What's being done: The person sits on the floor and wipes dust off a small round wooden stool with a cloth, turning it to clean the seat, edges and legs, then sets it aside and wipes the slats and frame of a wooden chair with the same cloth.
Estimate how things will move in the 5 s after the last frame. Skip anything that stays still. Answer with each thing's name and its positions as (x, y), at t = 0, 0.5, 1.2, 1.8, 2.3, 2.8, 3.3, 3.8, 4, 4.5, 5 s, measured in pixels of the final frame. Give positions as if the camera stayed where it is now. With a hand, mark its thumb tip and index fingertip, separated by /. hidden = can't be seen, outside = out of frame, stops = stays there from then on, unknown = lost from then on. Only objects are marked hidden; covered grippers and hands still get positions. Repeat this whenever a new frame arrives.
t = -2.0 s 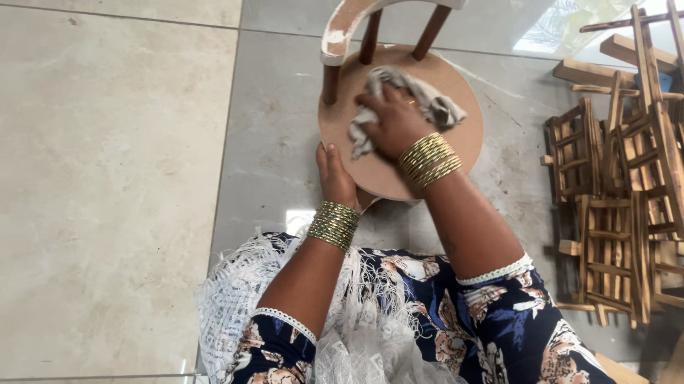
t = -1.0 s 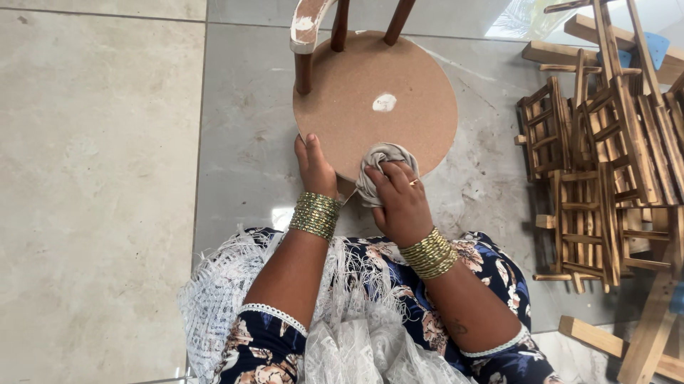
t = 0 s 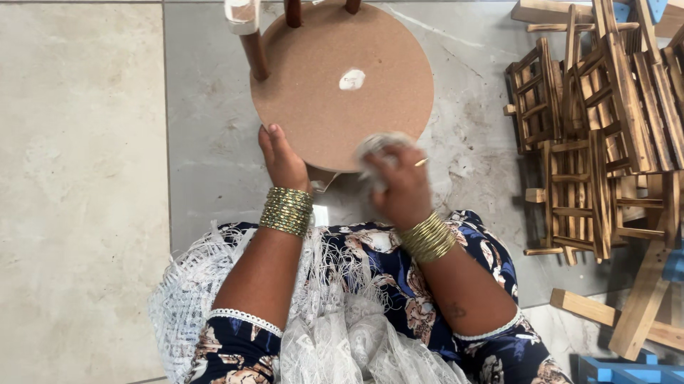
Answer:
grey wiping cloth: (383, 153) (416, 143) hidden hidden hidden hidden hidden hidden hidden (370, 191) hidden
left hand: (270, 128)/(268, 116) (258, 136)/(276, 116) unknown
right hand: (375, 178)/(366, 154) (401, 133)/(408, 115) (338, 150)/(342, 121) (352, 113)/(361, 95) (328, 158)/(332, 134) (340, 143)/(346, 120) (346, 135)/(353, 112) (348, 147)/(358, 124) (338, 142)/(342, 120) (353, 144)/(354, 121) (321, 156)/(314, 127)

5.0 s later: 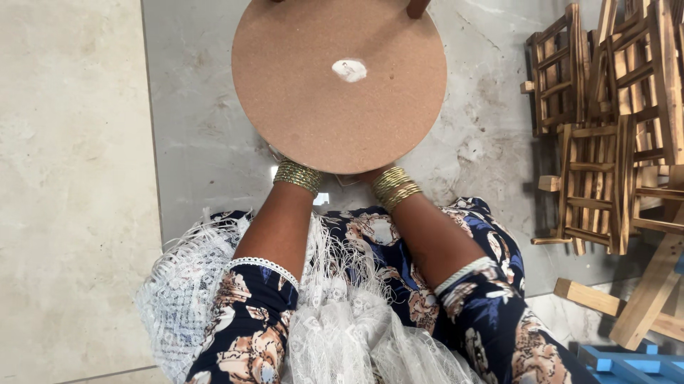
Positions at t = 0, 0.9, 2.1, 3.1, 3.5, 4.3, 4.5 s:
right hand: (325, 144)/(316, 110) (330, 137)/(337, 111) (358, 87)/(361, 76) (319, 139)/(323, 118) (336, 131)/(345, 99) (324, 152)/(315, 131) (307, 154)/(302, 137)

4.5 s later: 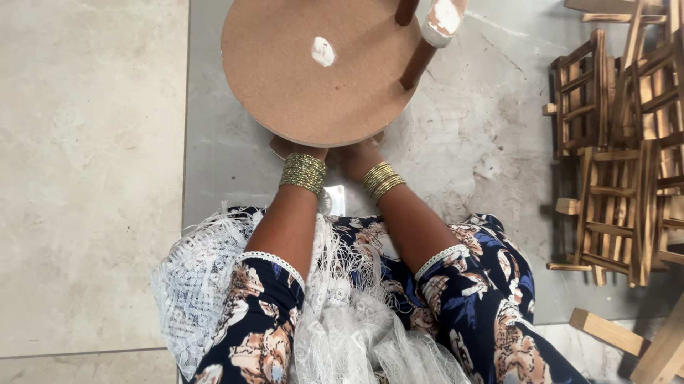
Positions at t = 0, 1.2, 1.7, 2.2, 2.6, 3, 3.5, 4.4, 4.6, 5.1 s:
small round wooden stool with curved backrest: (322, 55) (319, 55) (320, 52) (322, 50) (319, 50) (323, 52) (283, 48) (213, 41) (138, 75) hidden
grey wiping cloth: (380, 141) (403, 122) (416, 102) (402, 72) (389, 112) (418, 101) (403, 125) (288, 143) (242, 153) (177, 179)
left hand: (334, 100)/(299, 85) (273, 117)/(277, 105) (279, 117)/(281, 109) (284, 115)/(280, 110) (251, 94)/(255, 82) (245, 93)/(257, 76) unknown
right hand: (322, 157)/(319, 142) (402, 118)/(422, 98) (417, 123)/(413, 89) (385, 64)/(434, 33) (371, 107)/(403, 78) (408, 84)/(440, 57) (390, 113)/(407, 93) (274, 148)/(286, 105) (228, 167)/(230, 118) (186, 201)/(174, 167)

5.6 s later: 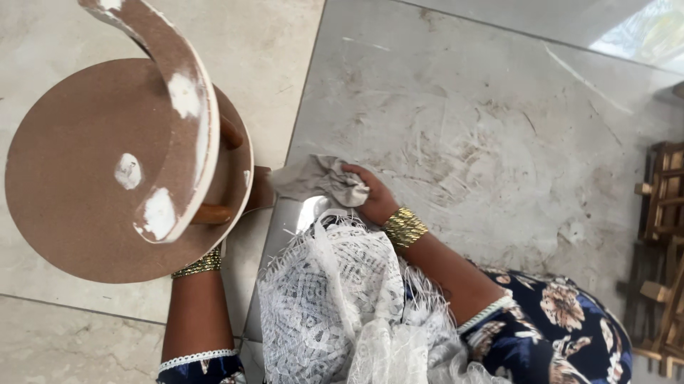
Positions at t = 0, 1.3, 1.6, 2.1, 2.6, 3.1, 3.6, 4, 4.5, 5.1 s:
small round wooden stool with curved backrest: hidden (639, 130) outside (681, 137) outside stops
grey wiping cloth: (326, 180) outside outside outside outside outside outside outside outside outside
right hand: (339, 197)/(340, 166) outside outside outside outside outside outside outside outside outside

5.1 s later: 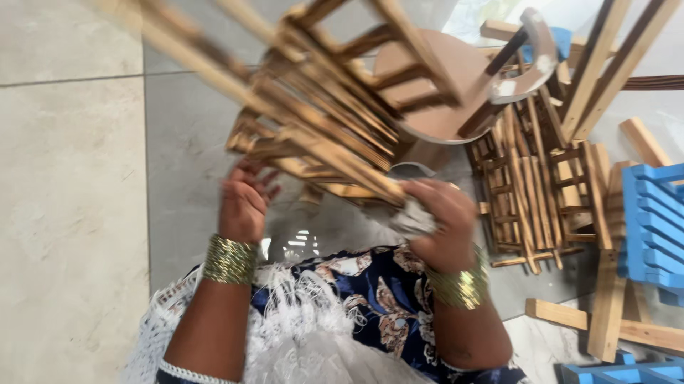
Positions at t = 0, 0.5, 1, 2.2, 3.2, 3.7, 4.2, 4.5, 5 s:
grey wiping cloth: (411, 217) (345, 202) (330, 214) hidden (351, 159) (333, 179) (327, 170) (325, 166) (302, 180)
slatted wooden chair frame with long poles: (326, 123) (280, 157) (292, 168) (297, 158) (284, 164) (284, 164) (302, 165) stops
left hand: (220, 180)/(251, 157) (246, 159)/(242, 161) (238, 163)/(245, 171) (243, 163)/(267, 159) (285, 185)/(271, 157) (315, 196)/(315, 175) (301, 180)/(295, 177) (318, 205)/(284, 170) (304, 202)/(281, 172)
right hand: (394, 216)/(405, 188) (345, 201)/(334, 186) (335, 214)/(322, 195) (247, 163)/(246, 144) (372, 172)/(392, 146) (328, 194)/(331, 165) (308, 213)/(296, 194) (329, 178)/(320, 162) (305, 199)/(299, 188)

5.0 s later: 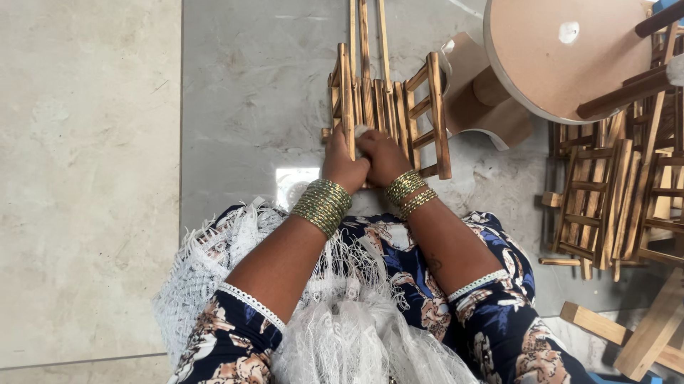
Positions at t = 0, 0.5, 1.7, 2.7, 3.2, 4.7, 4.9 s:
grey wiping cloth: (362, 134) (362, 143) (365, 134) (362, 134) (375, 132) (396, 169) (396, 156)
slatted wooden chair frame with long poles: (382, 117) (381, 116) (372, 115) (370, 111) (371, 113) (369, 122) (366, 122)
left hand: (360, 160)/(340, 120) (359, 152)/(343, 119) (354, 132)/(340, 117) (351, 132)/(340, 124) (353, 139)/(341, 124) (350, 143)/(338, 124) (347, 143)/(338, 127)
right hand: (362, 157)/(357, 143) (358, 161)/(353, 150) (356, 148)/(355, 135) (368, 154)/(360, 129) (381, 154)/(371, 136) (393, 205)/(387, 179) (398, 180)/(391, 160)

